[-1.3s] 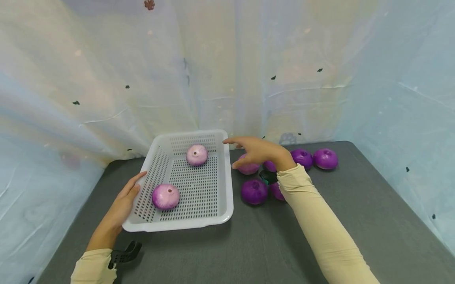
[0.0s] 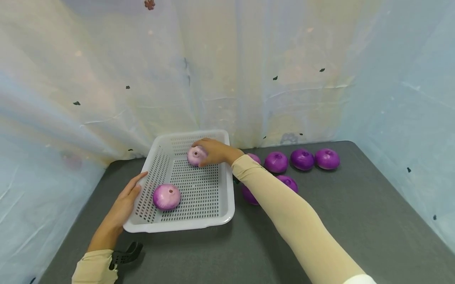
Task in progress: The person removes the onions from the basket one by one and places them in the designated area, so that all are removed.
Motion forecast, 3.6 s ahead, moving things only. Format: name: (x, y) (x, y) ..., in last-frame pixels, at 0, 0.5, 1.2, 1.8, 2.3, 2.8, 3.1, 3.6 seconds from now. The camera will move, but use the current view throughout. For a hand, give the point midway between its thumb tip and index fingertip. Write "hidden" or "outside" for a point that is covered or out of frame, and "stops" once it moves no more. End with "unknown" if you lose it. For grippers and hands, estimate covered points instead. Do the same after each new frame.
purple onion with pale base: (197, 155) (197, 157) (198, 164) (198, 166) (198, 165) (197, 168) (196, 167) (196, 164)
right hand: (192, 157) (193, 164) (192, 169) (192, 168) (193, 168) (191, 171) (190, 172) (187, 169)

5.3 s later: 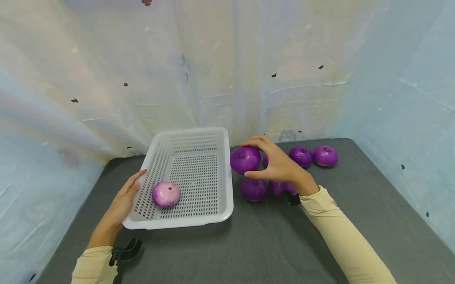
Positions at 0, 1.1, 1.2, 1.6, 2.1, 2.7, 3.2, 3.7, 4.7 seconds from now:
purple onion with pale base: (245, 160) (288, 162) (290, 162) (300, 163) (309, 165) (311, 170) (309, 177) (310, 180) (310, 181)
right hand: (239, 161) (285, 162) (287, 162) (296, 163) (307, 165) (308, 170) (306, 176) (307, 179) (294, 167)

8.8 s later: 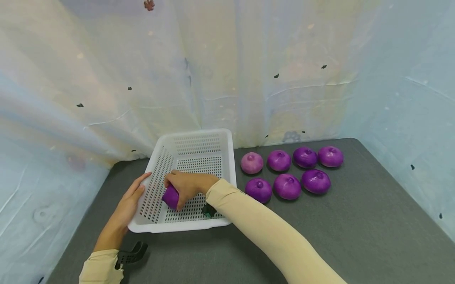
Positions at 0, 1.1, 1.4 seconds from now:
right hand: (167, 200) (168, 192) (170, 190)

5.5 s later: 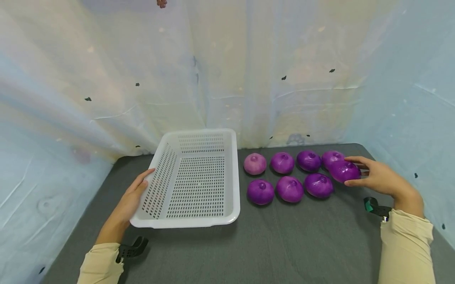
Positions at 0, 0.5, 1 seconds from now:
purple onion with pale base: (345, 172) (348, 179) (350, 181)
right hand: (342, 171) (345, 178) (347, 180)

